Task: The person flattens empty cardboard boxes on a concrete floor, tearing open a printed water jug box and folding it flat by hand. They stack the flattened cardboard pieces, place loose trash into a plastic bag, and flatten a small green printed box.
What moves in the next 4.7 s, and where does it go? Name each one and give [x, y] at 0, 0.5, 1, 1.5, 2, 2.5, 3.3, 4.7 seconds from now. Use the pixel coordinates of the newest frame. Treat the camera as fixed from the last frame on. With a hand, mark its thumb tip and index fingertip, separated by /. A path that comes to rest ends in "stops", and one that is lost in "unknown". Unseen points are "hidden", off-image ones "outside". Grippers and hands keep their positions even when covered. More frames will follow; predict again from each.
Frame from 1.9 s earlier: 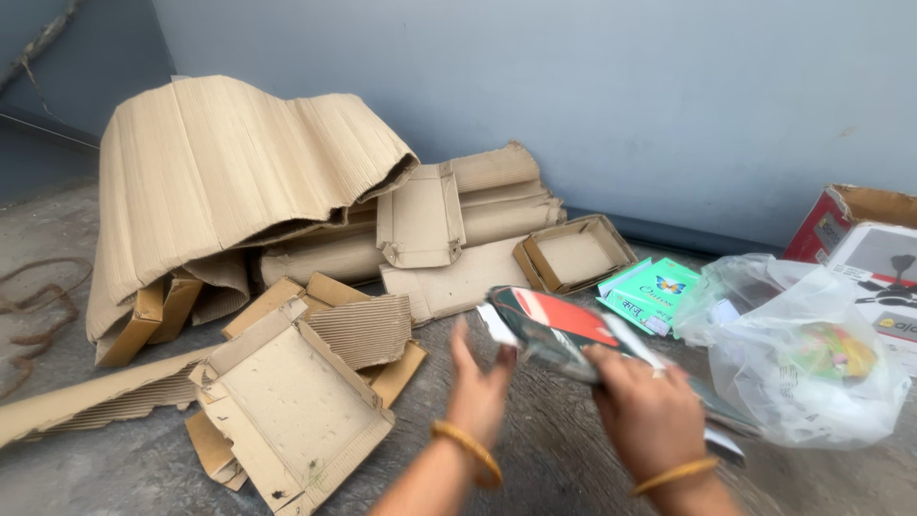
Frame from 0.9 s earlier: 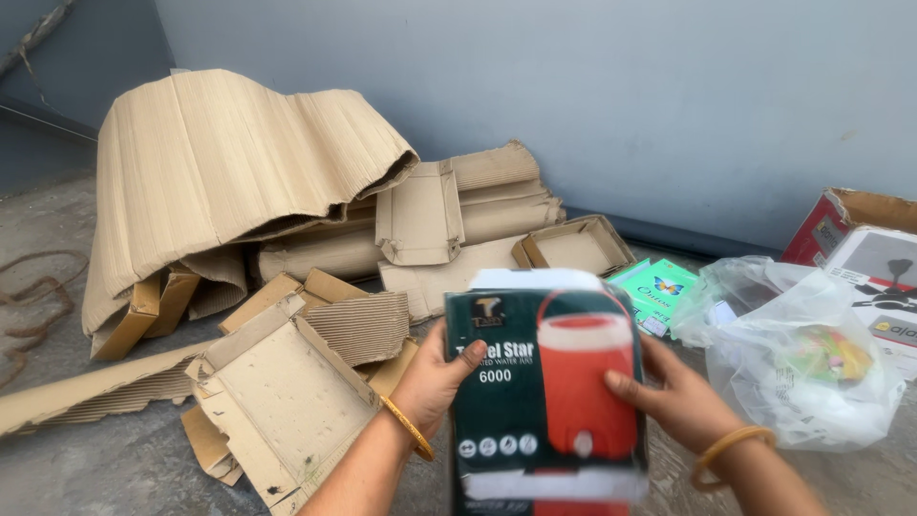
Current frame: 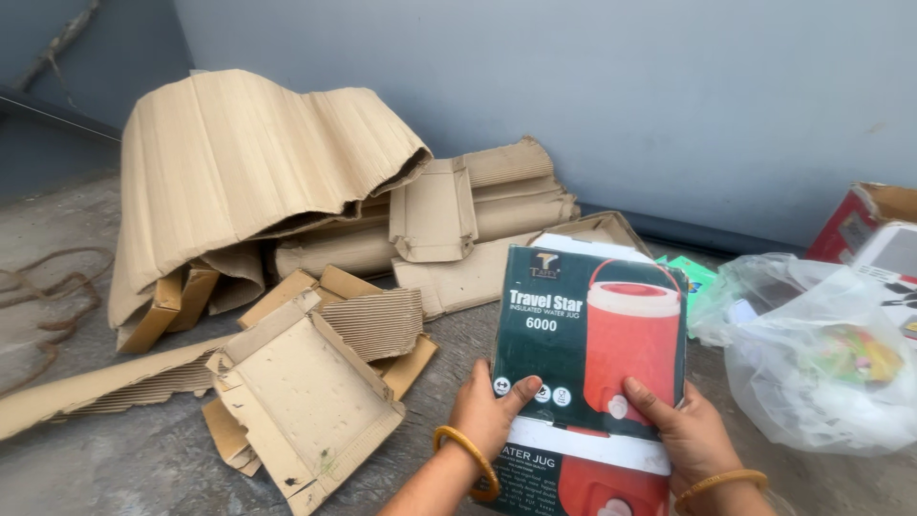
printed Travel Star water jug box: [587, 380] [558, 411] [558, 431] [555, 440] [557, 457] [557, 461] [527, 354] [556, 419]
left hand: [542, 377]/[503, 376] [507, 400]/[494, 406] [514, 423]/[495, 406] [545, 427]/[533, 393] [544, 397]/[534, 364] [529, 418]/[492, 382] [533, 320]/[511, 310] [546, 434]/[550, 395]
right hand: [629, 381]/[631, 370] [606, 403]/[647, 385] [591, 431]/[630, 403] [555, 418]/[572, 387] [562, 420]/[580, 397] [561, 414]/[581, 391] [535, 354]/[539, 338] [557, 440]/[580, 407]

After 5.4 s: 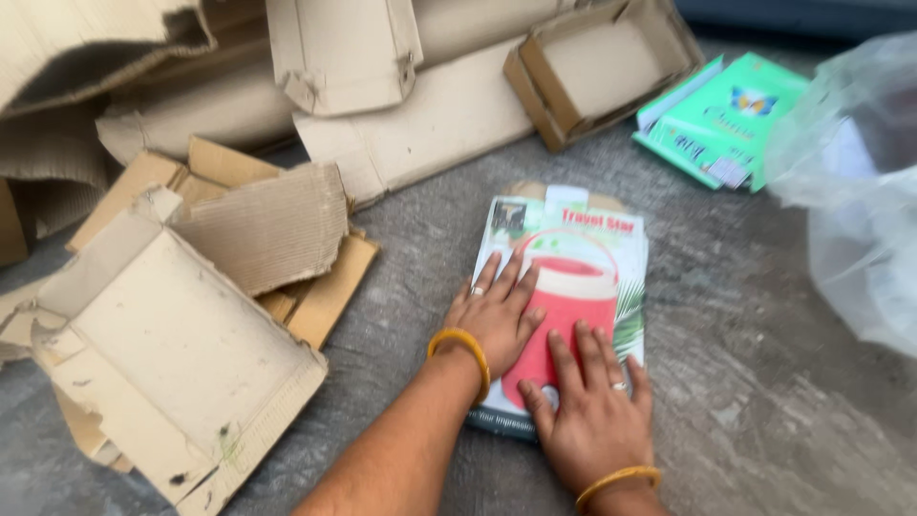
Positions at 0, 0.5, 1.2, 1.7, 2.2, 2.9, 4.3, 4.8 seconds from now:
printed Travel Star water jug box: [559, 315] [564, 320] [523, 280] [521, 283] [559, 258] [772, 277] [911, 170] [911, 170]
white plastic bag with wrappers: [853, 186] [853, 186] [853, 186] [853, 186] [853, 186] [853, 186] outside [908, 143]
left hand: [541, 314]/[534, 265] [530, 324]/[472, 274] [592, 301]/[573, 205] [551, 314]/[517, 212] [526, 256]/[450, 229] [787, 368]/[764, 266] [863, 87]/[784, 17] [843, 108]/[850, 77]
right hand: [526, 386]/[559, 333] [577, 350]/[655, 319] [575, 248]/[616, 204] [563, 306]/[617, 289] [603, 254]/[623, 253] [756, 274]/[789, 239] outside [901, 184]/[867, 197]

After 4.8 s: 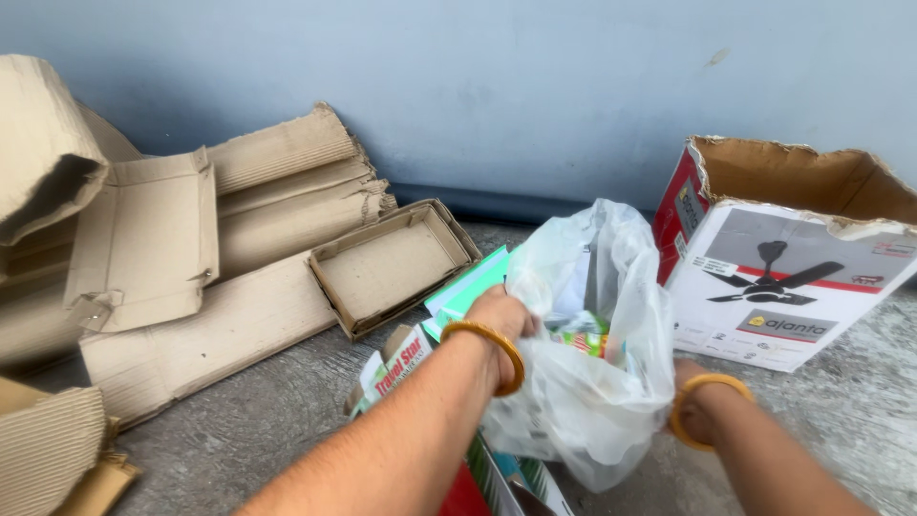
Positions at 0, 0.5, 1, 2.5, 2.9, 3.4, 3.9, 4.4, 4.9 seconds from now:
white plastic bag with wrappers: [587, 344] [664, 99] [743, 87] [778, 215] [810, 237] [804, 208] [826, 229] [794, 280] [792, 290]
red and white ceiling fan box: [781, 251] [781, 251] [788, 269] [738, 405] [736, 408] [710, 411] stops
left hand: [532, 320]/[542, 292] [608, 82]/[596, 47] [672, 52]/[676, 24] [717, 169]/[690, 246] [780, 277]/[719, 295] [616, 243]/[573, 177] [630, 126]/[624, 181] [704, 290]/[640, 224] [673, 190]/[611, 227]
right hand: [630, 359]/[621, 365] [740, 135]/[755, 108] [769, 232]/[801, 196] [836, 266]/[827, 268] [854, 269]/[851, 252] outside [675, 338]/[647, 274] [636, 346]/[615, 332] [838, 204]/[860, 181]

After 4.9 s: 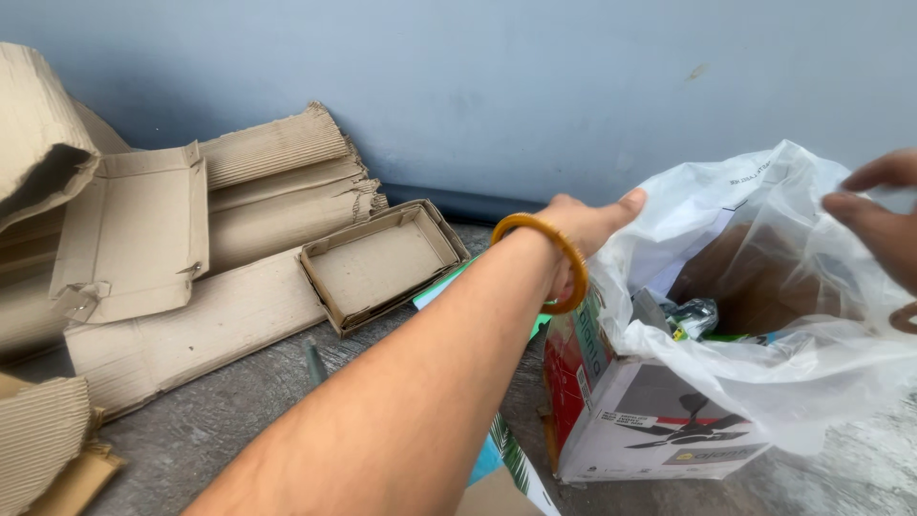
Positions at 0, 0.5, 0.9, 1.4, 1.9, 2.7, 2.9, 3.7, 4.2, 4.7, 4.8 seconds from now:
printed Travel Star water jug box: [494, 466] [494, 466] [494, 466] [494, 466] [494, 466] outside outside [549, 441] [628, 433] [631, 444] [633, 441]
white plastic bag with wrappers: [759, 294] [716, 286] [751, 304] [820, 218] [879, 199] hidden hidden hidden hidden hidden hidden
red and white ceiling fan box: [681, 394] [681, 394] [693, 404] [785, 322] [797, 301] stops
left hand: [652, 196]/[594, 230] [568, 249]/[594, 230] [668, 321]/[596, 230] [753, 224]/[685, 173] [700, 330]/[659, 304] [378, 448]/[350, 438] [338, 470]/[304, 460] [409, 466]/[392, 466] outside/[615, 507] outside/[544, 463] outside/[535, 471]
right hand: [801, 215]/[821, 194] [796, 269]/[793, 224] [775, 352]/[817, 227] [826, 279]/[906, 242] [839, 268]/outside [501, 449]/[510, 375] outside/[516, 406] [627, 403]/[632, 375] [708, 420]/[741, 394] [723, 455]/[709, 394] outside/[743, 415]

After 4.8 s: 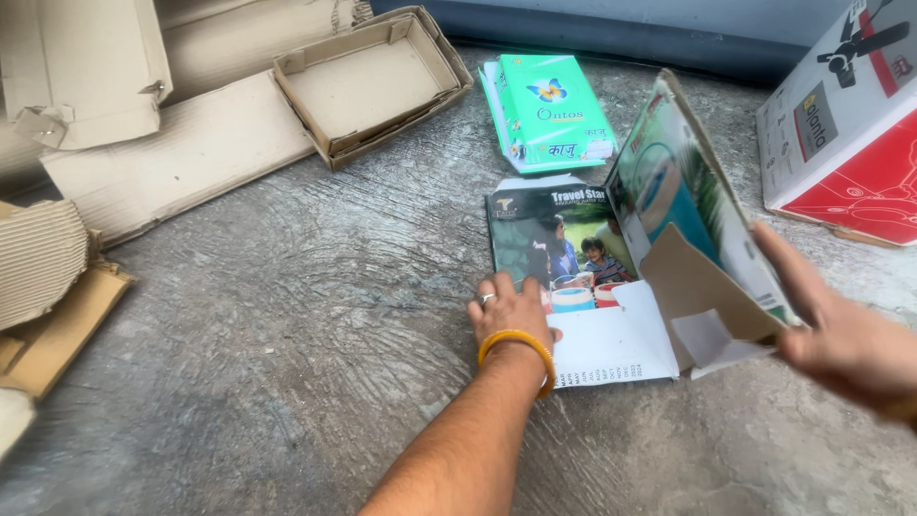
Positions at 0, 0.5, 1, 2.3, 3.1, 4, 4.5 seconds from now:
printed Travel Star water jug box: [630, 258] [579, 273] [581, 276] [698, 158] [678, 118] stops
green Ontos box lid with butterfly: [553, 109] [553, 109] [553, 109] [568, 99] [552, 85] [543, 112] [543, 112]
green box base with white inside: [496, 110] [496, 110] [496, 110] [523, 120] [511, 121] [511, 156] [511, 156]
left hand: [559, 338]/[530, 291] [551, 343]/[524, 294] [552, 295]/[547, 310] [570, 167]/[534, 186] [534, 169]/[509, 169] [493, 199]/[473, 192] [469, 135]/[468, 127]
right hand: [757, 339]/[753, 235] [641, 347]/[636, 279] [541, 415]/[563, 304] [671, 226]/[648, 182] [686, 197]/[636, 144] [629, 210]/[564, 160] [604, 170]/[565, 139]

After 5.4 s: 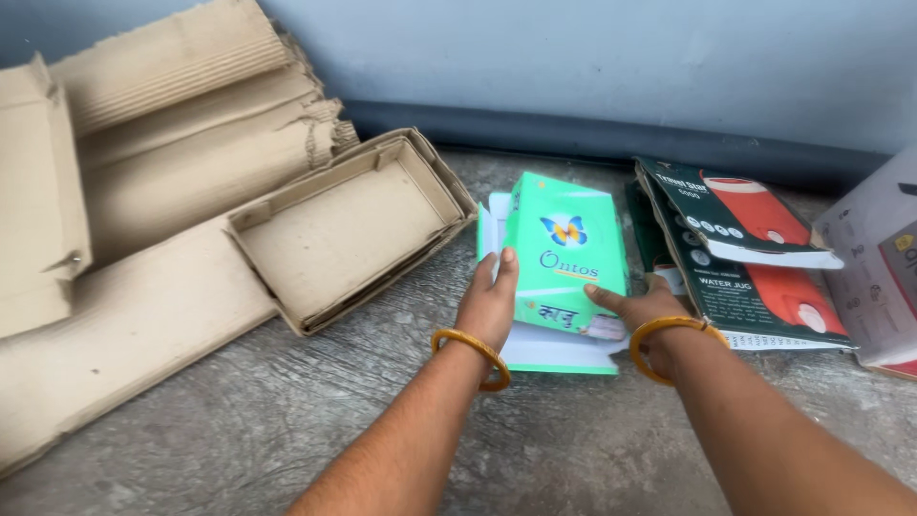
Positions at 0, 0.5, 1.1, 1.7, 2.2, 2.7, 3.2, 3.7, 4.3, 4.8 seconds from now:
green Ontos box lid with butterfly: [567, 251] [529, 280] [519, 338] [514, 336] [517, 308] [629, 295] [619, 320] [609, 314] stops
green box base with white inside: [545, 322] [526, 367] [526, 439] [483, 325] [486, 284] [621, 271] [615, 287] [604, 266] [601, 257] [473, 262]
left hand: [510, 251]/[493, 253] [462, 352]/[465, 313] outside/[481, 381] [474, 424]/[437, 330] [476, 357]/[438, 301] [549, 367]/[561, 314] [535, 362]/[554, 320] [518, 340]/[530, 297] [527, 328]/[530, 287] [450, 307]/[426, 276]
right hand: [591, 293]/[653, 284] [570, 345]/[595, 303] [553, 398]/[593, 364] [541, 376]/[548, 409] [529, 371]/[523, 385] [548, 369]/[547, 361] [611, 368]/[624, 287] [558, 380]/[576, 304] [535, 363]/[563, 295] [532, 352]/[547, 312]

